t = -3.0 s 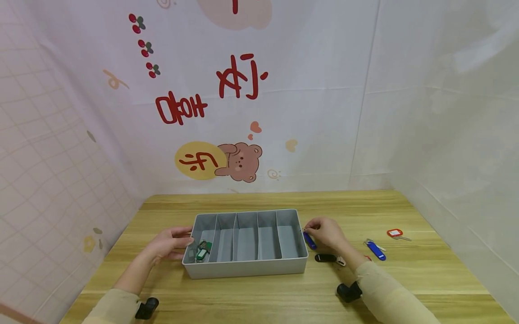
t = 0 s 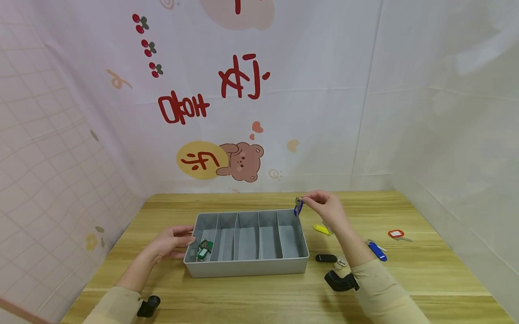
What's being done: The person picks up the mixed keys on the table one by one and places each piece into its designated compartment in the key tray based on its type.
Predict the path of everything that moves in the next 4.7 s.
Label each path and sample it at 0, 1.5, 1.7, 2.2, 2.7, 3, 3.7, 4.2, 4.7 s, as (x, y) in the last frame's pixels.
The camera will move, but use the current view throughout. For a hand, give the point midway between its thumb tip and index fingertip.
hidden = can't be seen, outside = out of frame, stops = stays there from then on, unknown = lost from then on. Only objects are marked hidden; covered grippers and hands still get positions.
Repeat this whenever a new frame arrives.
key with blue tag: (298, 207) (265, 216) (259, 217) (248, 221) (241, 225) (235, 228) (229, 226) (229, 226) (228, 235)
right hand: (304, 200) (270, 208) (264, 209) (252, 212) (244, 216) (238, 218) (231, 216) stops

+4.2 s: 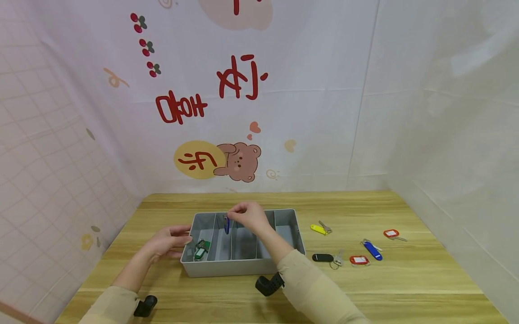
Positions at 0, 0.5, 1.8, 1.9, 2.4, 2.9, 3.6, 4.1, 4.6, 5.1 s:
right hand: (227, 217) (228, 217) (241, 217) (243, 218) (257, 221) (276, 222) (309, 222) (326, 223) (338, 227) (349, 232)

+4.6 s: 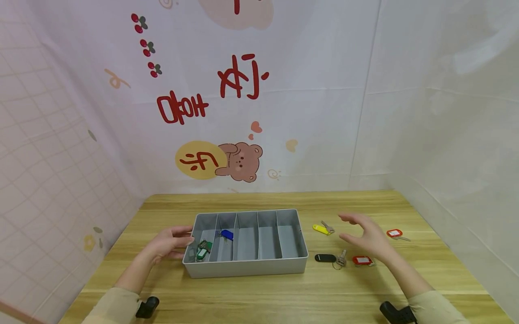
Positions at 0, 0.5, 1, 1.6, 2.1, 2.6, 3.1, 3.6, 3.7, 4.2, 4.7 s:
key with blue tag: (377, 251) (377, 251) (377, 251) (377, 251) (377, 251) (377, 251) (372, 252) (373, 252) (373, 251) (377, 244) (368, 238)
right hand: (341, 227) (352, 232) (361, 236) (367, 241) (368, 243) (368, 245) (369, 245) (370, 242) (370, 240) (373, 234) (369, 230)

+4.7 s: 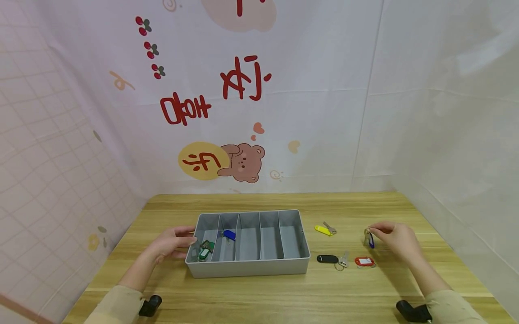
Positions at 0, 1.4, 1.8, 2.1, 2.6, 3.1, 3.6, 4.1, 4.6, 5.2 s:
key with blue tag: (370, 239) (334, 230) (324, 227) (316, 226) (303, 224) (287, 224) (271, 228) (258, 231) (245, 233) (234, 234)
right hand: (371, 231) (338, 223) (327, 220) (319, 219) (305, 217) (288, 217) (271, 220) (257, 223) (244, 225) (232, 225)

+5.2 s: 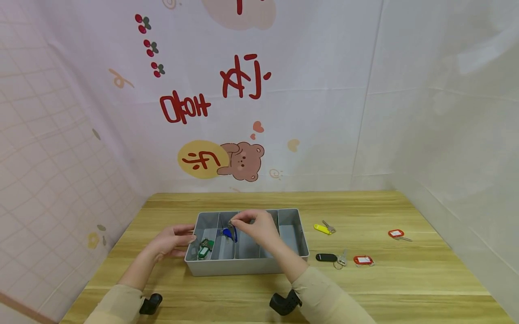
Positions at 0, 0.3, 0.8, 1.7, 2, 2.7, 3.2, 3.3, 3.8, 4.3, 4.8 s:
key with blue tag: (234, 232) (229, 232) (226, 234) (228, 250) stops
right hand: (231, 223) (227, 222) (225, 227) (226, 229) (226, 226) (233, 225) (243, 226) (246, 226) (258, 227) (272, 227) (292, 226)

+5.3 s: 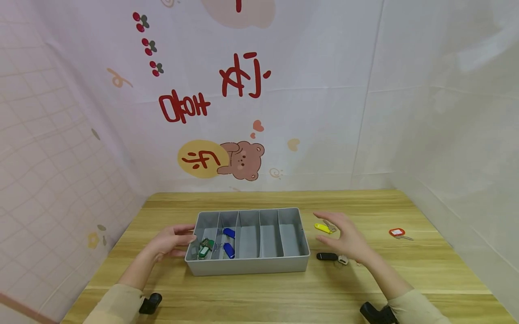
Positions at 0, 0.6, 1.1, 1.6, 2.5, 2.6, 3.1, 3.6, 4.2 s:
right hand: (317, 228) (342, 231) (357, 237) (365, 246) (370, 255) (370, 256) (368, 258) (369, 259) (372, 254)

